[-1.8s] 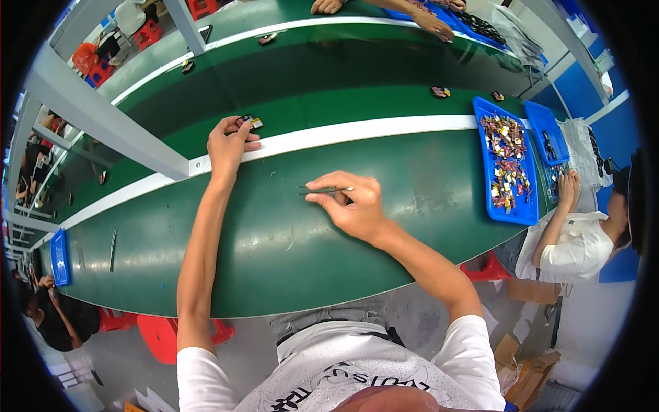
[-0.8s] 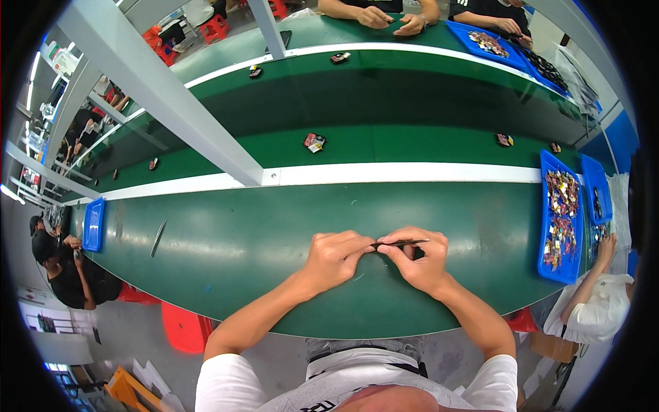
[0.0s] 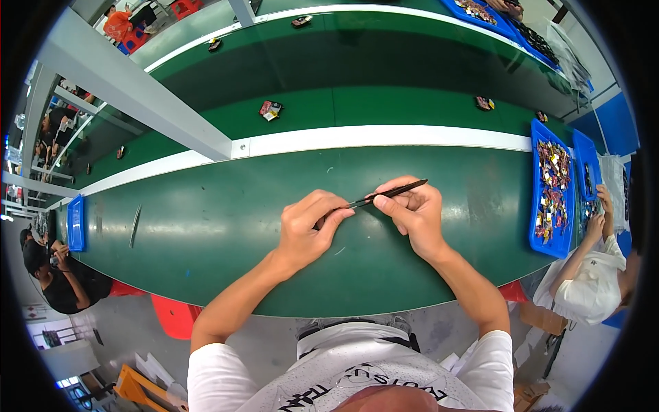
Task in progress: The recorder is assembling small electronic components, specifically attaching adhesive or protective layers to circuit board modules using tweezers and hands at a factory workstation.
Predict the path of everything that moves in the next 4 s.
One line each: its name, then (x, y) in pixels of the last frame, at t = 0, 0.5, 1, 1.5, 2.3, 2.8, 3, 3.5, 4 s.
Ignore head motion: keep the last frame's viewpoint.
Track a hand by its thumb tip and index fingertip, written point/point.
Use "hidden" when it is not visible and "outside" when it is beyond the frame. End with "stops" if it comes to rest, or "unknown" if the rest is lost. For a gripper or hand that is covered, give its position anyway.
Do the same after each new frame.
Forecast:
black tweezers: (389, 193) (389, 195) (389, 198) (386, 196) (387, 198) (400, 184) (399, 186) (404, 189) (400, 194)
left hand: (347, 210)/(344, 204) (354, 219)/(350, 193) (349, 212)/(346, 210) (349, 211)/(343, 199) (333, 185)/(332, 174) (484, 411)/(510, 395) outside/(533, 402) unknown
right hand: (379, 200)/(378, 191) (378, 202)/(378, 193) (375, 207)/(376, 200) (375, 205)/(375, 197) (374, 204)/(377, 196) (386, 191)/(391, 181) (387, 191)/(393, 183) (391, 197)/(396, 188) (384, 200)/(389, 192)

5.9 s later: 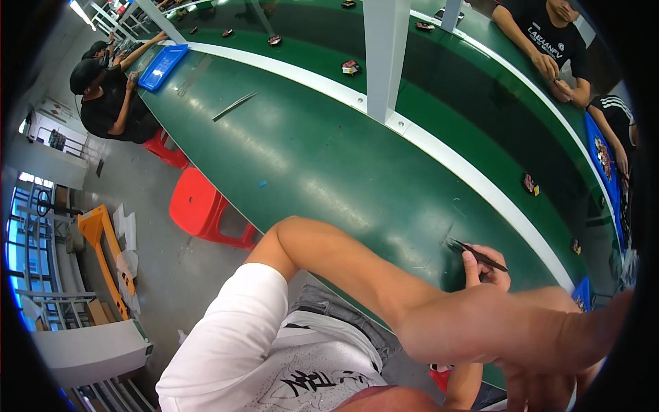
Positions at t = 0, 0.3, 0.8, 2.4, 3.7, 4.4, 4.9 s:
black tweezers: (480, 256) (479, 258) (467, 249) (487, 256) (487, 253) (484, 262) (485, 265)
small black circuit module: (530, 184) (530, 184) (530, 184) (482, 235) (482, 240) (488, 241) (490, 238)

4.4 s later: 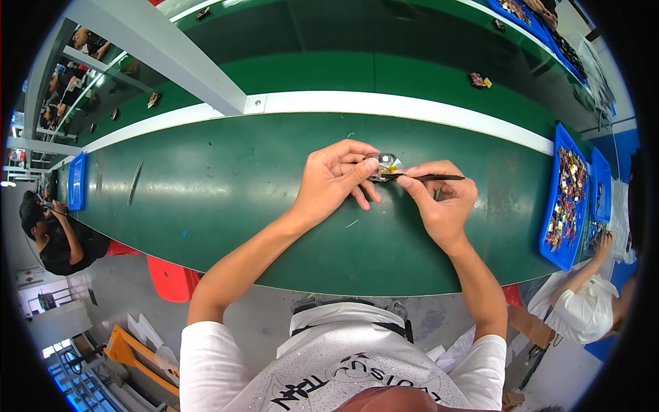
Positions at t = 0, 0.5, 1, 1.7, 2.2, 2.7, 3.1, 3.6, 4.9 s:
black tweezers: (422, 177) (424, 180) (423, 186) (416, 187) (415, 191) (410, 196) (410, 196) (403, 178) (422, 164)
small black circuit module: (384, 167) (383, 163) (380, 168) (376, 166) (377, 168) (376, 167) (381, 171) (317, 60) (261, 66)
small black circuit module: (480, 80) (480, 80) (480, 80) (480, 80) (480, 80) (480, 80) (480, 80) (480, 80) (382, 168)
left hand: (373, 160)/(378, 155) (372, 161)/(376, 149) (370, 161)/(376, 153) (365, 158)/(371, 151) (368, 162)/(373, 155) (373, 171)/(375, 155) (372, 168)/(372, 157) (314, 59)/(305, 57) (363, 153)/(358, 149)
right hand: (402, 177)/(409, 173) (402, 177)/(410, 175) (399, 183)/(407, 179) (395, 186)/(403, 179) (394, 187)/(399, 185) (392, 188)/(395, 191) (390, 188)/(392, 190) (392, 174)/(398, 173) (396, 169)/(403, 163)

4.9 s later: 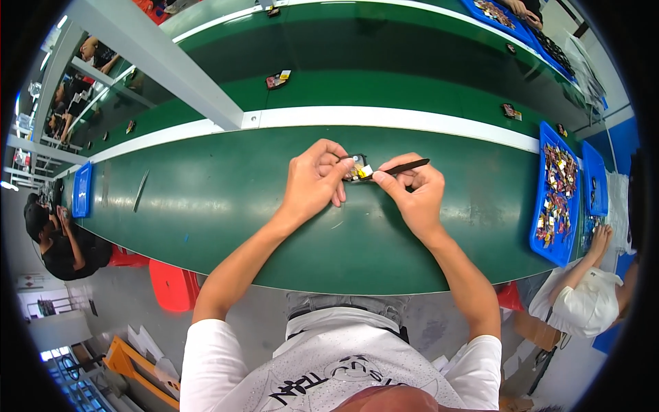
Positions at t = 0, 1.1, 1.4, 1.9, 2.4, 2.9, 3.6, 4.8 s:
left hand: (348, 162)/(344, 159) (355, 170)/(352, 163) (356, 171)/(353, 163) (356, 171)/(354, 164) (357, 167)/(359, 168) (357, 167)/(358, 168) (358, 168)/(359, 169) (355, 168)/(354, 166)

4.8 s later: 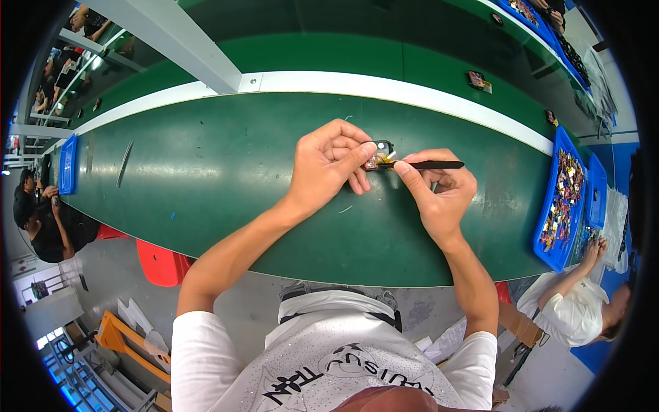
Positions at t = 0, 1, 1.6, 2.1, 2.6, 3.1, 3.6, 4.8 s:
black tweezers: hidden (422, 166) (416, 175) (417, 169) (411, 178) (413, 187) (408, 185) (407, 186)

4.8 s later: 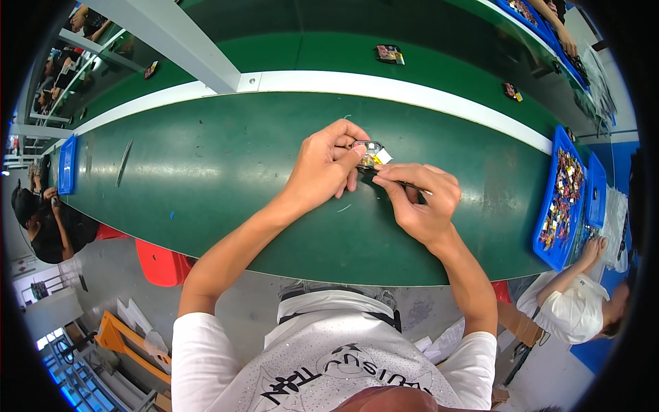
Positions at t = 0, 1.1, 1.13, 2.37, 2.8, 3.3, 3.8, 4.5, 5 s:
black tweezers: (406, 184) (405, 186) (405, 185) (400, 165) (426, 147) (414, 158) (415, 156) (416, 158) (415, 168)
small black circuit module: (370, 156) (377, 159) (378, 158) (267, 33) stops
small black circuit module: (389, 54) (389, 54) (389, 54) (336, 50) (369, 152) (371, 152) (375, 157) (374, 159) (376, 168)
left hand: (362, 148)/(366, 145) (363, 143)/(365, 142) (362, 142)/(365, 141) (331, 45)/(327, 48) (361, 142)/(362, 134) (362, 148)/(364, 140) (365, 151)/(366, 140) (362, 145)/(368, 144) (364, 148)/(373, 149)
right hand: (383, 176)/(386, 177) (381, 175)/(386, 175) (381, 175)/(385, 175) (384, 163)/(393, 159) (406, 149)/(413, 144) (393, 159)/(400, 155) (397, 159)/(402, 154) (397, 161)/(403, 154) (391, 170)/(398, 165)

